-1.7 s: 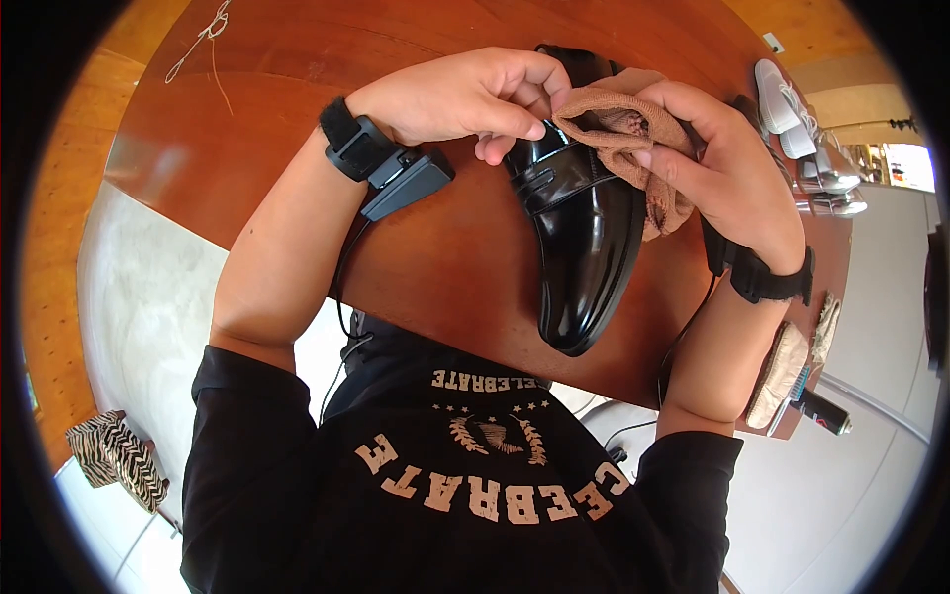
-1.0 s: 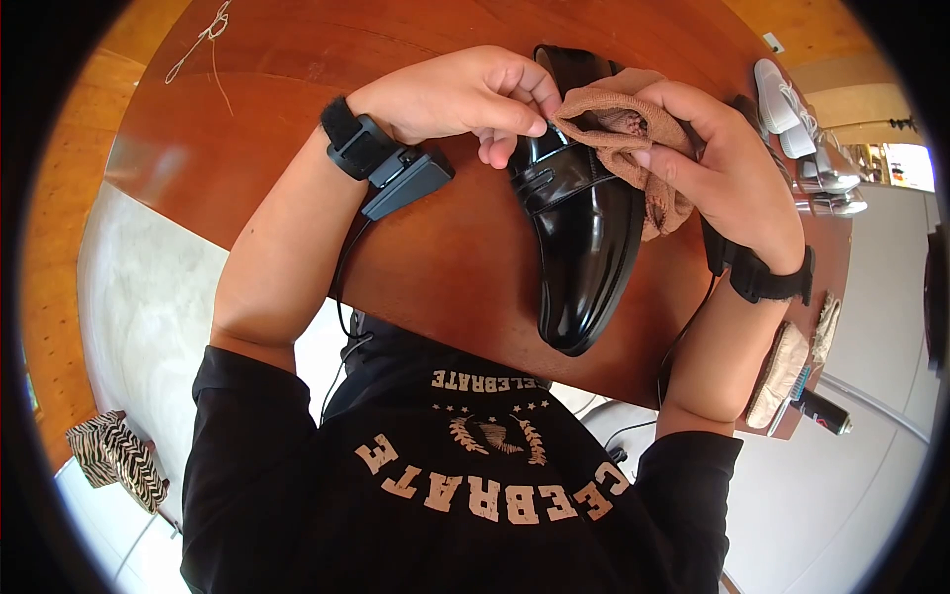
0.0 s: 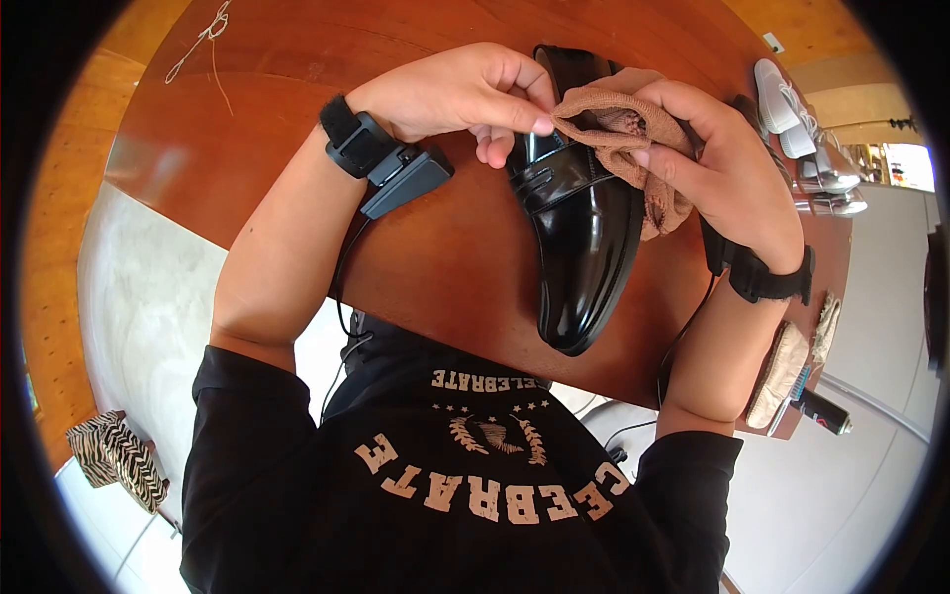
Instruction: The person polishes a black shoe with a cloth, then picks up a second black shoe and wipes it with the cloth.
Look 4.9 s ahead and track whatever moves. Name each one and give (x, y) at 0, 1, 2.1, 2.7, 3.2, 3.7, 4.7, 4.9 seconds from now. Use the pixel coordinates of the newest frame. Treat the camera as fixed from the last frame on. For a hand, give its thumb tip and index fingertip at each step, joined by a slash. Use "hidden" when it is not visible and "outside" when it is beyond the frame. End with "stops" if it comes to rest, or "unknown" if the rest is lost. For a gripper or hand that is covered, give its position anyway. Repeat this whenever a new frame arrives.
left hand: (557, 119)/(547, 127) (567, 138)/(584, 127) stops
right hand: (638, 160)/(619, 116) (894, 413)/(893, 356) unknown

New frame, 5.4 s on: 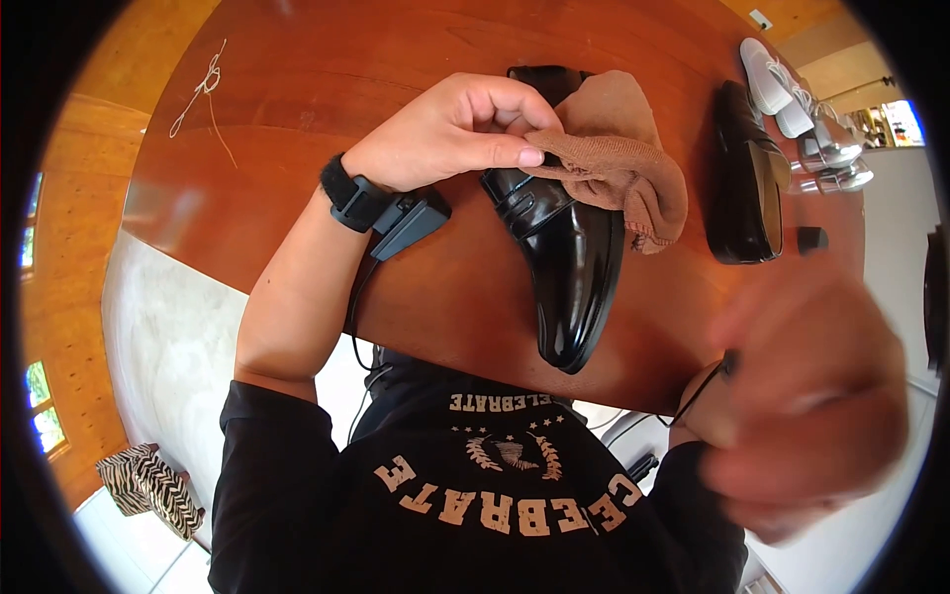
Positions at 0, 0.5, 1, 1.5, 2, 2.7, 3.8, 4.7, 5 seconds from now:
brown cloth: (617, 154) (619, 158) (615, 155) (587, 153) (587, 144) (582, 144) (581, 145) (582, 147) (585, 159)
left hand: (538, 161)/(555, 145) (536, 159)/(555, 140) (538, 157)/(557, 142) (539, 152)/(556, 139) (533, 130)/(519, 152) (528, 146)/(518, 164) (520, 153)/(519, 146) (520, 135)/(524, 144) (526, 139)/(527, 148)
right hand: (702, 406)/(704, 417) (562, 557)/(503, 574) (656, 439)/(641, 412) (618, 179)/(582, 117) (632, 177)/(598, 133) (628, 179)/(598, 129) (627, 178)/(599, 127) (630, 180)/(599, 130) (643, 191)/(604, 145)

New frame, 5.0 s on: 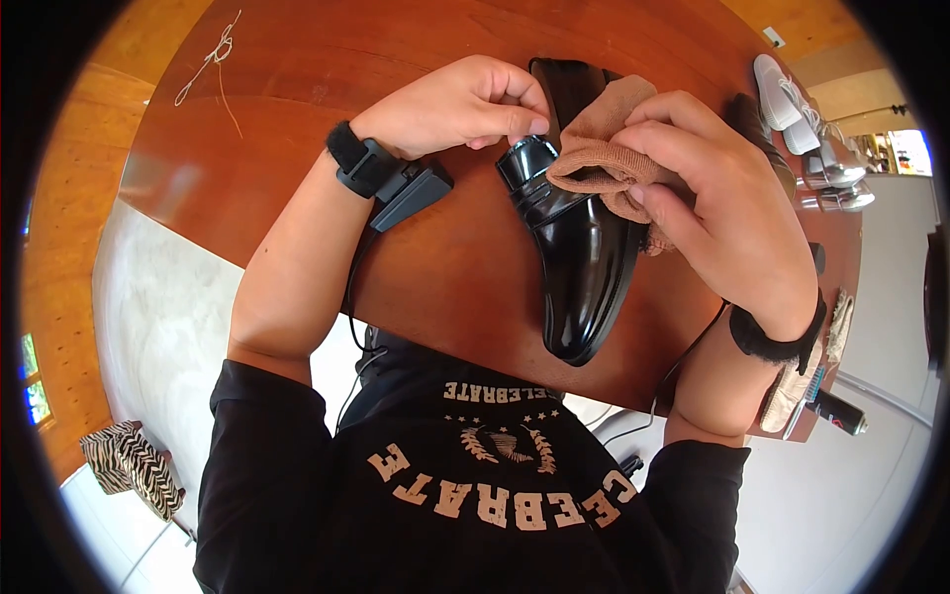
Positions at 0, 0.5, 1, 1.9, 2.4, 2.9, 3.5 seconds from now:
left hand: (547, 129)/(545, 138) (535, 143)/(536, 146) (516, 51)/(518, 77) (532, 76)/(530, 95) (527, 84)/(528, 99) (551, 99)/(528, 118) (543, 94)/(527, 112)

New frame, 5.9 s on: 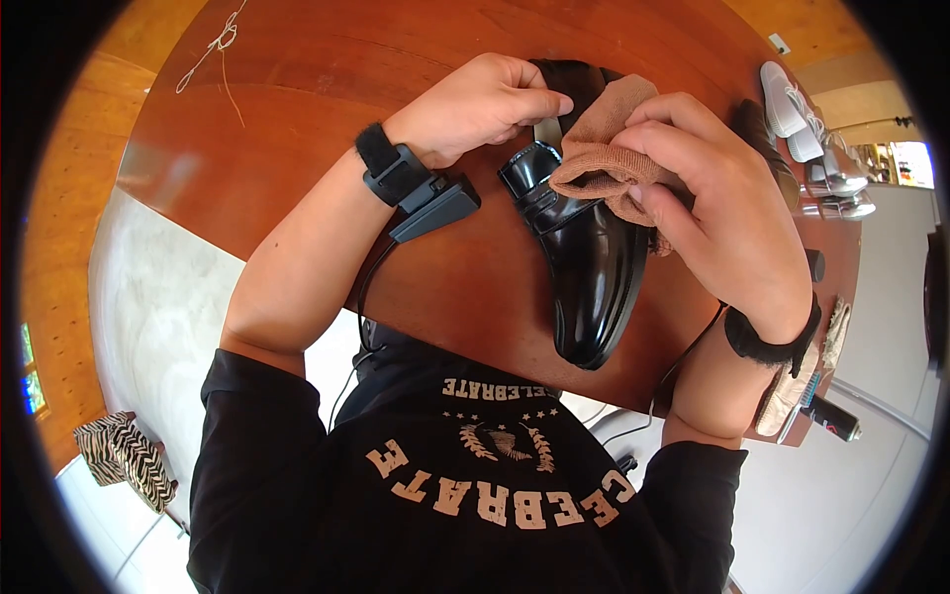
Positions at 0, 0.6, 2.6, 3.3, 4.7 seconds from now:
left hand: (574, 104)/(541, 119) (565, 97)/(541, 122) (543, 111)/(537, 126) (544, 108)/(539, 124) (547, 136)/(527, 143)
right hand: (661, 189)/(631, 140) (643, 179)/(621, 122) unknown

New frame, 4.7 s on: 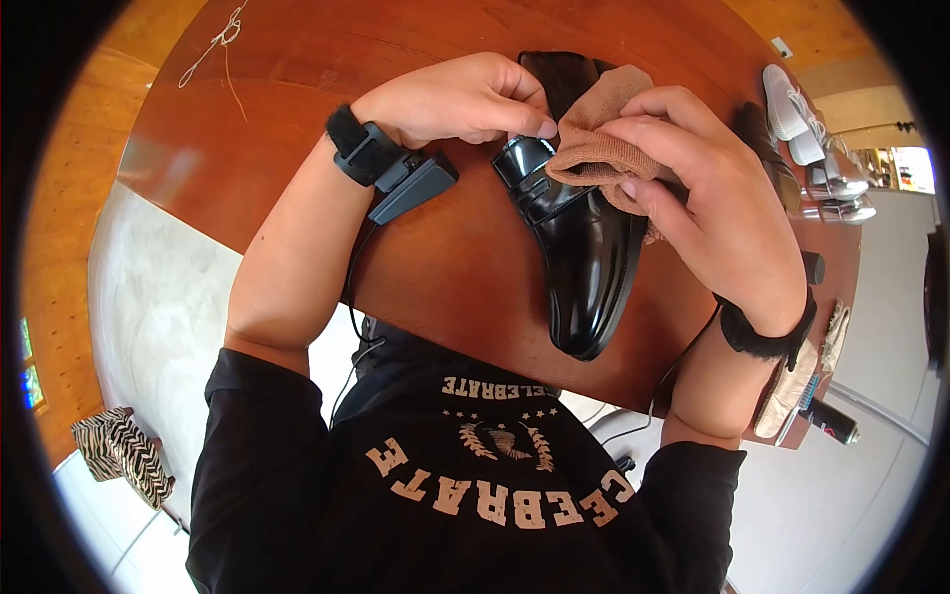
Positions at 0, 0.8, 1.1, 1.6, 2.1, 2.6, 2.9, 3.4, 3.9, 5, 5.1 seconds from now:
brown cloth: hidden (605, 145) (604, 142) (611, 175) (662, 167) (597, 119) (599, 119) (597, 110) (610, 108) (631, 138) (626, 130)
glossy black loafer: (579, 218) (580, 218) (579, 218) (578, 220) (576, 212) (577, 210) (579, 210) (561, 216) (538, 225) (558, 202) (556, 200)
left hand: (550, 135)/(530, 143) (548, 103)/(535, 123) (549, 105)/(539, 123) (553, 109)/(540, 125) (551, 109)/(539, 125) (540, 106)/(536, 122) (542, 106)/(537, 124) (540, 97)/(529, 118) (546, 89)/(538, 116) (557, 92)/(539, 113) (558, 88)/(534, 111)

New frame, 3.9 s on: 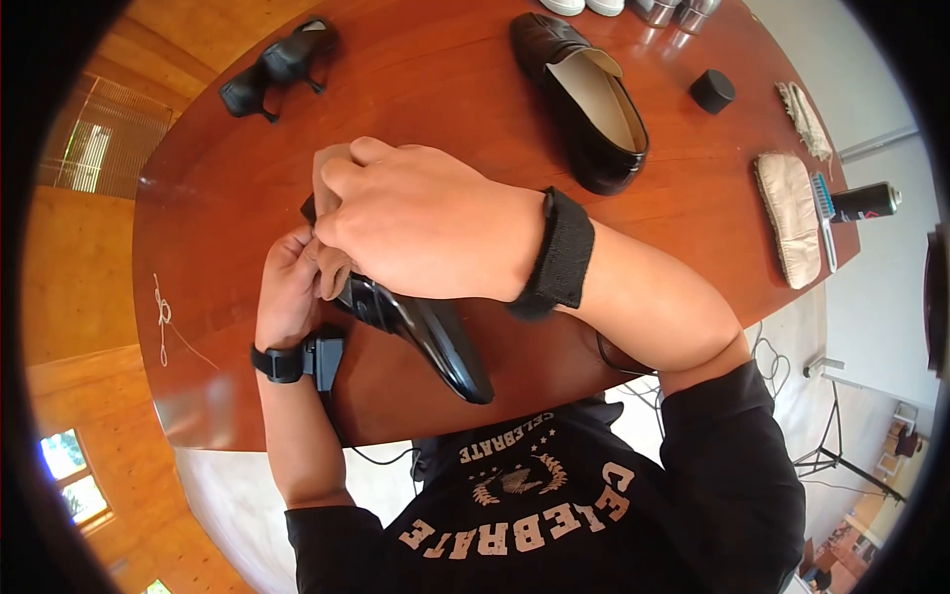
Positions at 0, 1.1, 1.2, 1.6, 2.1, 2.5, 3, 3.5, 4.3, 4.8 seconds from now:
brown cloth: (330, 230) (366, 225) (359, 223) (358, 217) (360, 221) (358, 221) (366, 220) (363, 223) (361, 229) (354, 231)
glossy black loafer: (404, 316) (397, 293) stops
left hand: (322, 230)/(338, 248) (328, 224)/(337, 245) (326, 222)/(333, 247) (323, 216)/(332, 245) (321, 215)/(337, 241) (313, 222)/(328, 245) (326, 248)/(330, 266) (331, 249)/(334, 269) (330, 267)/(334, 264) (328, 267)/(333, 262)
right hand: (361, 246)/(357, 238) (402, 229)/(370, 209) (383, 221)/(356, 203) (387, 218)/(364, 201) (392, 220)/(367, 204) (389, 221)/(364, 203) (400, 221)/(377, 201) (390, 221)/(367, 204) (385, 227)/(363, 210) (385, 230)/(357, 223)

